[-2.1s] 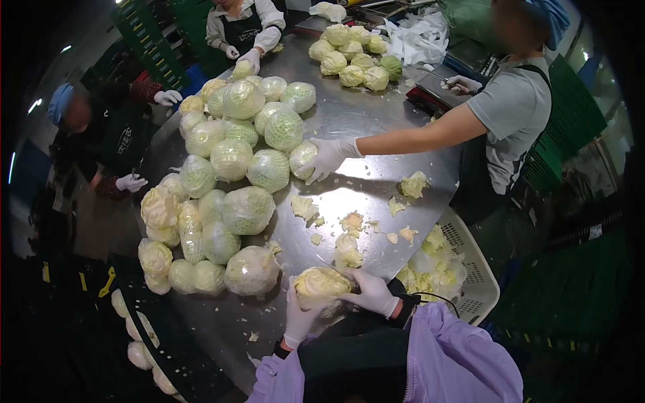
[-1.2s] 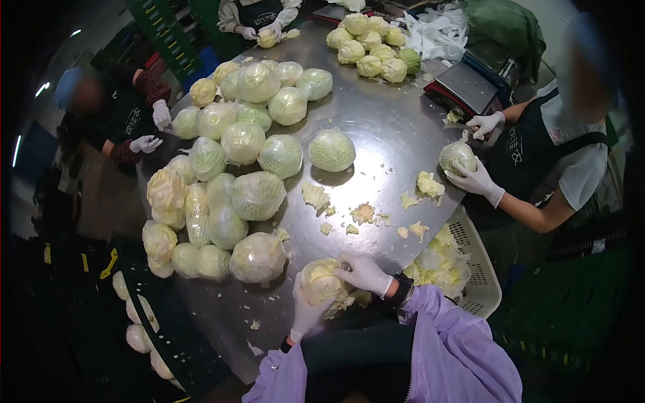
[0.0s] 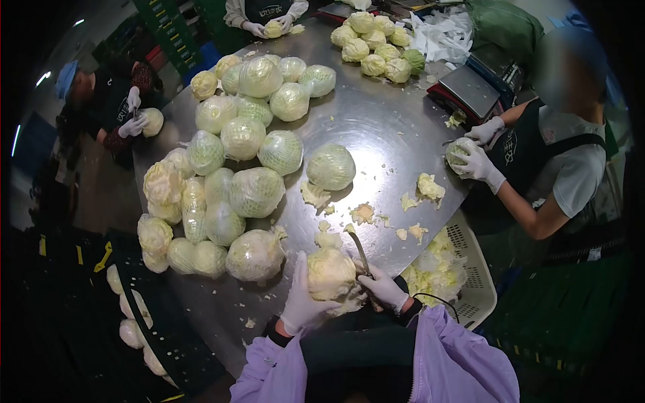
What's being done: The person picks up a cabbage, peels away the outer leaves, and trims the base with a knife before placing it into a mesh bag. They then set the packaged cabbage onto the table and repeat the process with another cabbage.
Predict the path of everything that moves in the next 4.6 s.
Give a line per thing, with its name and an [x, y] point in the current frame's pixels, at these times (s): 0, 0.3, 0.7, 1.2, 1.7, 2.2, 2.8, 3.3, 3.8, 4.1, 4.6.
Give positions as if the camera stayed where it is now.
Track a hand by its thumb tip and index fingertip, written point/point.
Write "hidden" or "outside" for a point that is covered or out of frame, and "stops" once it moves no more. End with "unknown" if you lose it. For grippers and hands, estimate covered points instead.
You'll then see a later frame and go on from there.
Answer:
pale yellow cabbage: [331, 274] [332, 267] [333, 259] [338, 263] [331, 275] [330, 272] [300, 285] [305, 291] [320, 266] [331, 267] [350, 266]
curved knife: [362, 258] [344, 267] [342, 256] [359, 226] [343, 277] [358, 254] [366, 237] [325, 264] [370, 240] hidden hidden
left hand: [338, 300]/[316, 258] [347, 287]/[308, 253] [348, 279]/[317, 244] [344, 287]/[314, 251] [346, 294]/[314, 263] [343, 292]/[313, 263] [301, 313]/[278, 280] [302, 322]/[281, 286] [305, 276]/[299, 249] [339, 294]/[320, 256] [362, 288]/[342, 253]
right hand: [358, 277]/[352, 264] [351, 274]/[355, 250] [349, 261]/[350, 241] [360, 231]/[359, 224] [346, 282]/[356, 254] [356, 267]/[355, 253] [363, 256]/[365, 245] [325, 277]/[326, 280] [351, 265]/[348, 246] [339, 279]/[346, 241] [366, 271]/[372, 243]

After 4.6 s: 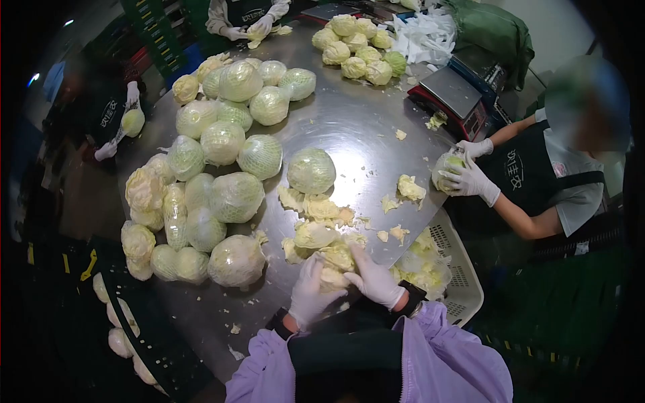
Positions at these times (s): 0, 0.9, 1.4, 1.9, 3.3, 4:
pale yellow cabbage: [331, 270] [314, 289] [328, 266] [330, 259] [309, 281] [318, 278]
curved knife: hidden [360, 231] [339, 270] [339, 254] [381, 232] [339, 252]
bunch of pale yellow cabbage leaves: [322, 230] [329, 244] [339, 229] [339, 229] [358, 248] [369, 235]
left hand: [344, 291]/[322, 257] [312, 315]/[291, 277] [341, 284]/[314, 253] [347, 274]/[318, 248] [309, 310]/[286, 275] [184, 287]/[156, 289]
right hand: [348, 274]/[352, 246] [353, 249]/[356, 227] [346, 278]/[352, 254] [346, 263]/[347, 243] [384, 242]/[384, 232] [333, 269]/[330, 264]

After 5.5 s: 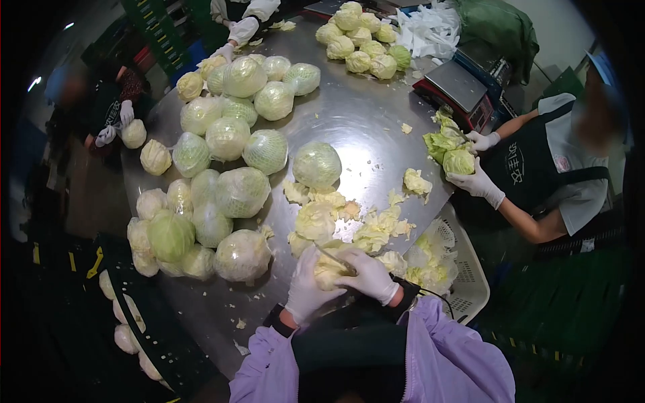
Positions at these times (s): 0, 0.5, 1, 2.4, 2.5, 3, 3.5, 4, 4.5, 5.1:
pale yellow cabbage: [330, 270] [323, 264] [334, 260] [297, 266] [304, 261] [306, 255] [374, 211] [375, 122] [336, 105] [336, 105]
light green cabbage: [170, 237] [170, 237] [170, 237] [170, 237] [170, 237] [170, 237] [170, 237] [170, 235] [173, 234] [192, 250]
curved knife: [340, 262] [344, 262] [348, 262] hidden hidden [387, 248] [375, 254] [350, 218] [345, 220] [314, 245]
bunch of pale yellow cabbage leaves: [375, 230] [375, 230] [375, 230] [420, 224] [432, 237] [438, 256] hidden hidden hidden hidden
left hand: [341, 291]/[319, 252] [330, 283]/[312, 251] [345, 279]/[326, 244] [283, 280]/[295, 253] [297, 269]/[305, 248] [279, 260]/[302, 246] [288, 270]/[282, 245] [166, 245]/[141, 249] [169, 247]/[151, 239] [188, 262]/[165, 247]
right hand: [337, 282]/[340, 255] [343, 269]/[348, 250] [354, 267]/[358, 258] [414, 244]/[419, 236] [409, 244]/[419, 229] [375, 274]/[382, 274] [390, 215]/[367, 217] [330, 200]/[332, 184] [345, 242]/[353, 213] [301, 257]/[296, 242]

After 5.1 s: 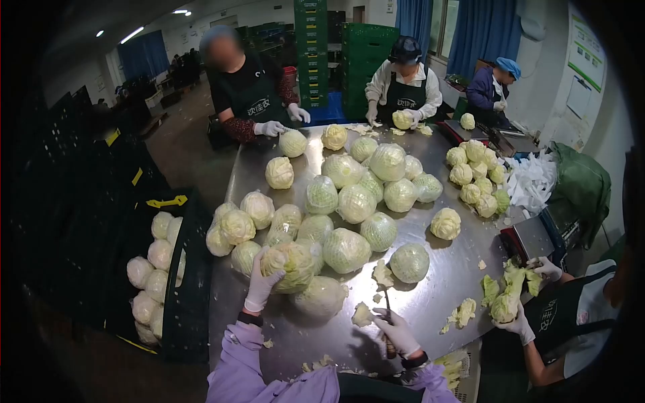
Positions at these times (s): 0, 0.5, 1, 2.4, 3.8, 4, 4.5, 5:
light green cabbage: [288, 267] [351, 294] [368, 349] hidden [374, 349] [375, 350] [371, 352] [376, 353]
curved knife: [389, 317] [374, 319] [393, 339] [392, 362] [393, 348] [394, 341] [401, 341] [403, 329]
left hand: [286, 274]/[268, 249] [359, 335]/[361, 300] [371, 361]/[370, 330] unknown
right hand: [376, 321]/[375, 309] [379, 295]/[362, 296] [519, 296]/[503, 298] [393, 377]/[397, 371] [394, 356]/[405, 340] [396, 351]/[399, 341] [402, 345]/[408, 331] [401, 339]/[401, 333]

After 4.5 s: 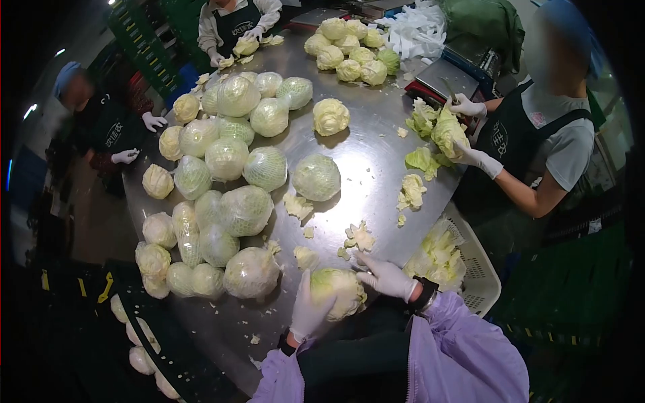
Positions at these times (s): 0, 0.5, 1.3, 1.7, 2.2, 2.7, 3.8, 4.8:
light green cabbage: [337, 293] [342, 292] [329, 297] [309, 306] [335, 284] [330, 276] [323, 278] [307, 285]
curved knife: [356, 267] [351, 252] [376, 280] [359, 252] [349, 243] [365, 268] [354, 267] [370, 249]
bunch of green cabbage leaves: hidden hidden [348, 278] [333, 273] [333, 273] [333, 273] [333, 273] [349, 267]
left hand: [335, 296]/[308, 271] [342, 300]/[315, 268] [325, 311]/[303, 283] [298, 316]/[290, 295] [336, 320]/[310, 293] [341, 290]/[305, 265] [335, 291]/[297, 270] [301, 298]/[286, 277]
right hand: [359, 272]/[358, 252] [355, 265]/[353, 256] [369, 285]/[367, 279] [365, 269]/[363, 255] [351, 264]/[343, 256] [366, 274]/[362, 269] [346, 276]/[351, 250] [362, 262]/[364, 256]

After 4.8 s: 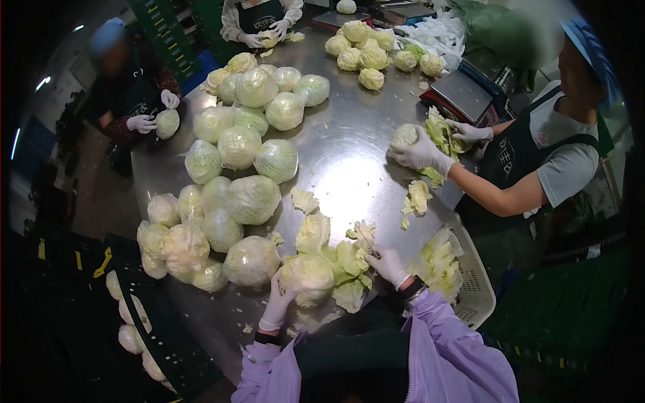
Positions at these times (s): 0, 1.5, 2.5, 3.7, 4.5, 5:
light green cabbage: [306, 279] [319, 275] [308, 286] [310, 262] [365, 210] [358, 124]
curved knife: [372, 250] [354, 261] [384, 240] [392, 242] [369, 249] [326, 263]
bunch of green cabbage leaves: [350, 264] [397, 238] [411, 232] [443, 259] hidden hidden
left hand: [299, 291]/[286, 269] [333, 299]/[304, 258] [282, 287]/[292, 266] [309, 264]/[285, 241] [271, 272]/[258, 249] [196, 268]/[158, 242]
right hand: [362, 262]/[365, 256] [345, 288]/[348, 260] [383, 255]/[386, 235] [378, 253]/[382, 253] [388, 216]/[359, 218] [336, 268]/[325, 241]

